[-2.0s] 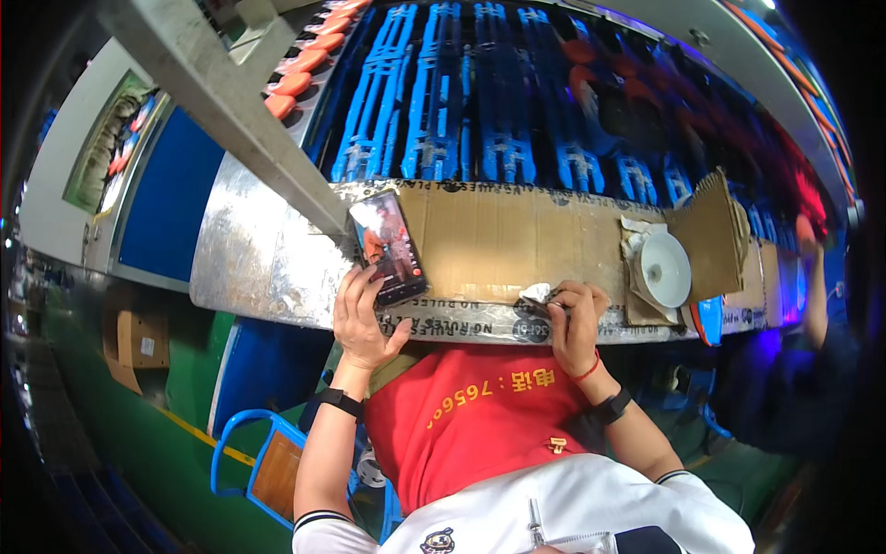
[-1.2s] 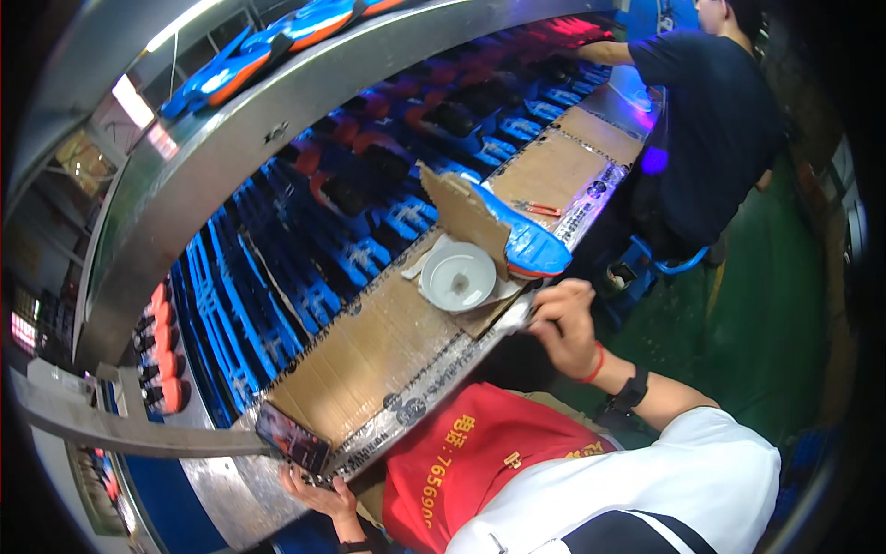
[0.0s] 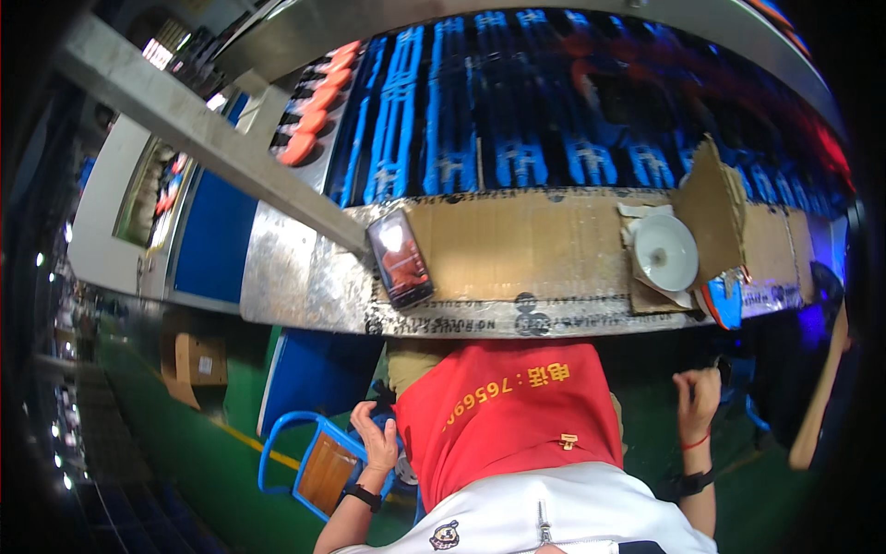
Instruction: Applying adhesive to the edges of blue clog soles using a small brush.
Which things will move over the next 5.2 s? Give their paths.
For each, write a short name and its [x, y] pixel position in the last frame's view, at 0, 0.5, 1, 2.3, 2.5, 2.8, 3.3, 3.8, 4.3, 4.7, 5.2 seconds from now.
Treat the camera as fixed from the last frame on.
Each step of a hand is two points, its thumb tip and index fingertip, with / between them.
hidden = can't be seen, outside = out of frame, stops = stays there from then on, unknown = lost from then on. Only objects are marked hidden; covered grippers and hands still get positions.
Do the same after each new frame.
left hand: [392, 419]/[373, 404] [396, 444]/[407, 453] [386, 379]/[391, 383] [438, 376]/[432, 357] [447, 374]/[443, 363] [429, 361]/[424, 360] [418, 355]/[410, 352] [412, 355]/[409, 349] [412, 354]/[411, 346] stops
right hand: [682, 376]/[687, 381] [630, 430]/[627, 429] [807, 375]/[806, 373] [804, 386]/[801, 384] [593, 449]/[592, 444] [595, 436]/[595, 432] [579, 443]/[580, 433] [574, 438]/[573, 425] [570, 434]/[571, 419] [568, 432]/[569, 416] [580, 421]/[578, 414]

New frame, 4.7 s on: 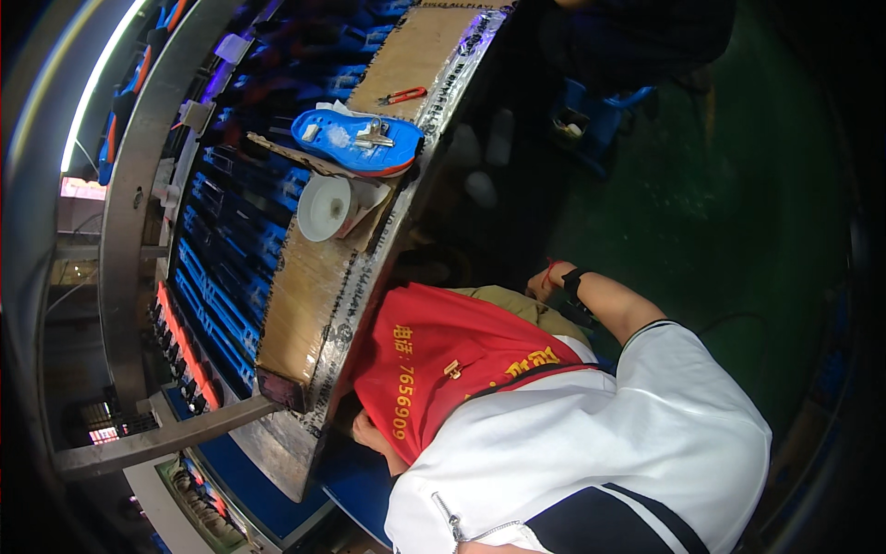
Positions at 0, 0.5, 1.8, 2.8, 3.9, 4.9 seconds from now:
stack of blue and orange soles: hidden hidden [256, 441] [256, 441] [264, 434] [285, 374]
blue clog sole: hidden hidden hidden hidden [254, 443] [286, 390]
left hand: [377, 411]/[371, 409] [370, 409]/[370, 411] [380, 415]/[379, 412] [368, 434]/[374, 441] [271, 463]/[279, 451] [329, 429]/[329, 408]
right hand: [535, 316]/[529, 304] [534, 299]/[531, 295] [529, 294]/[519, 287] [559, 260]/[558, 255] unknown

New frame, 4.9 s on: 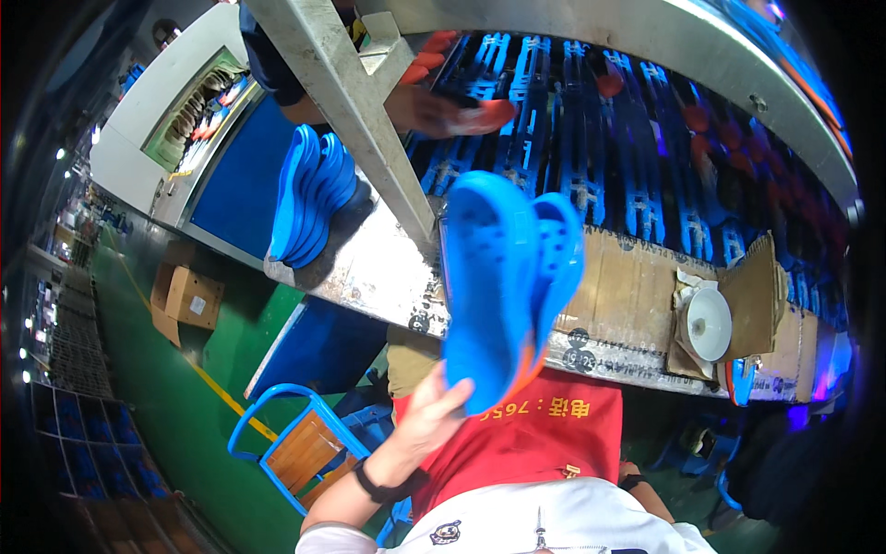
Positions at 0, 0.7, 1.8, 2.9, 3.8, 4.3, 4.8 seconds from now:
stack of blue and orange soles: [515, 288] [587, 278] [608, 278] [601, 285] stops
stack of blue soles: [309, 197] [309, 197] [309, 197] [309, 197] [353, 270] [381, 287] [385, 292]
blue clog sole: [487, 288] [596, 279] [613, 276] [609, 283] stops
left hand: [470, 382]/[476, 350] [569, 365]/[539, 320] [588, 292]/[576, 253] [262, 243]/[258, 255] [352, 333]/[363, 323] [395, 355]/[386, 339] [404, 355]/[392, 338]
right hand: [605, 470]/[610, 469] [633, 421]/[635, 418] [614, 322]/[641, 283] [636, 360]/[661, 322] [622, 368]/[637, 338] [598, 371]/[601, 353] [481, 330]/[493, 276]

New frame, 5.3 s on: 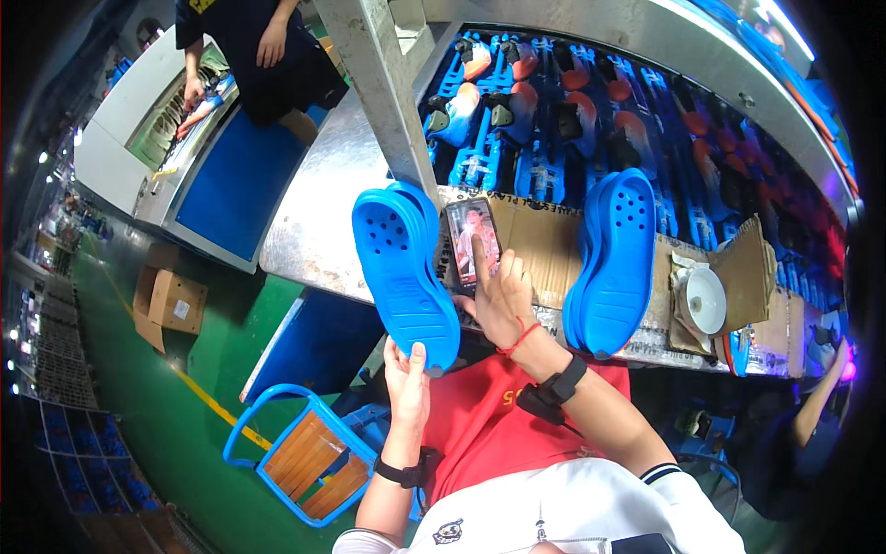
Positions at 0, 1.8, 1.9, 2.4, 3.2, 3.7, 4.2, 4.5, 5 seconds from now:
metal clip with white swab: hidden hidden hidden [745, 328] [733, 296] [692, 299] [703, 302] [713, 302] [679, 326]
stack of blue soles: [406, 277] [465, 243] [468, 241] [478, 241] stops
blue clog sole: [619, 263] [619, 263] [619, 263] [619, 263] [619, 263] [623, 266] [646, 238] [648, 211] [679, 216]
left hand: [417, 344]/[406, 327] [443, 312]/[438, 314] [445, 315]/[432, 316] [417, 302]/[394, 288] [583, 309]/[571, 275] [580, 290]/[572, 284] [639, 331]/[621, 258] [646, 308]/[635, 259] [656, 313]/[643, 258]
right hand: [454, 301]/[479, 237] [641, 355]/[648, 343] [716, 363]/[719, 367] [742, 342]/[752, 333] [745, 314]/[753, 305] [696, 305]/[700, 304] [709, 308]/[713, 307] [719, 314]/[723, 312] [682, 343]/[693, 334]

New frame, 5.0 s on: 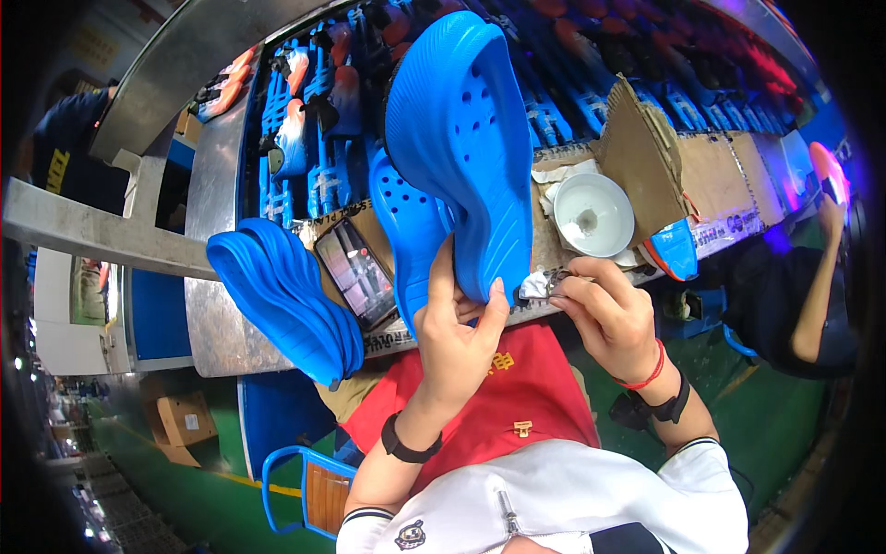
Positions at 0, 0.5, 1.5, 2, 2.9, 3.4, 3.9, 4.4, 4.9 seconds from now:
metal clip with white swab: [543, 284] [538, 289] [714, 238] [732, 258] [593, 259] [557, 279] [528, 289] [533, 282] [619, 246]
blue clog sole: [468, 155] [469, 155] [549, 73] hidden hidden hidden hidden hidden hidden
blue clog sole: [413, 233] [413, 233] [413, 233] [413, 233] [382, 225] [436, 166] [442, 155] [448, 160] [449, 114]
left hand: [499, 283]/[450, 230] [499, 287]/[446, 235] [583, 244]/[505, 161] unknown
right hand: [559, 301]/[566, 288] [556, 302]/[560, 288] [718, 261]/[731, 260] [739, 275]/[747, 269] [609, 274]/[616, 263] [575, 294]/[582, 283] [545, 305]/[551, 291] [549, 299]/[556, 286] [633, 271]/[646, 261]

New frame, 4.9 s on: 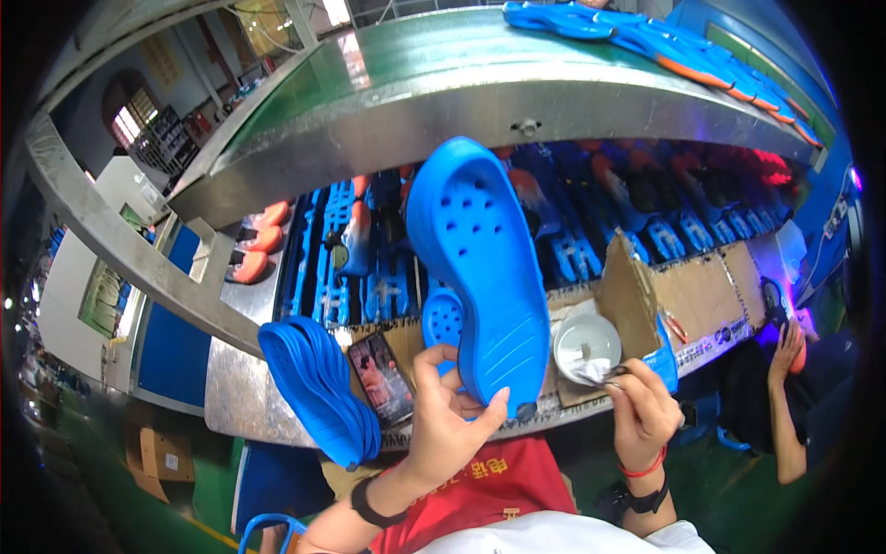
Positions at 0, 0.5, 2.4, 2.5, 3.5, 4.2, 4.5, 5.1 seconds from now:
metal clip with white swab: [599, 371] [627, 380] [583, 348] [584, 347] [560, 382] [641, 354] [650, 358] [607, 357]
blue clog sole: [482, 274] hidden hidden hidden hidden [525, 24] hidden hidden
blue clog sole: [443, 323] [443, 323] [466, 302] [467, 299] [510, 281] [541, 233] [542, 28] hidden
left hand: [507, 386]/[463, 337] [521, 53]/[514, 54] [502, 394]/[480, 353] [503, 393]/[481, 352] [525, 391]/[496, 355] [573, 359]/[525, 300] [590, 28]/[603, 42] [312, 418]/[283, 410]
right hand: [610, 390]/[620, 382] [637, 396]/[646, 389] [589, 356]/[594, 354] [590, 356]/[595, 354] [574, 392]/[579, 380] [651, 369]/[659, 364] [661, 374]/[670, 369] [622, 371]/[627, 363]

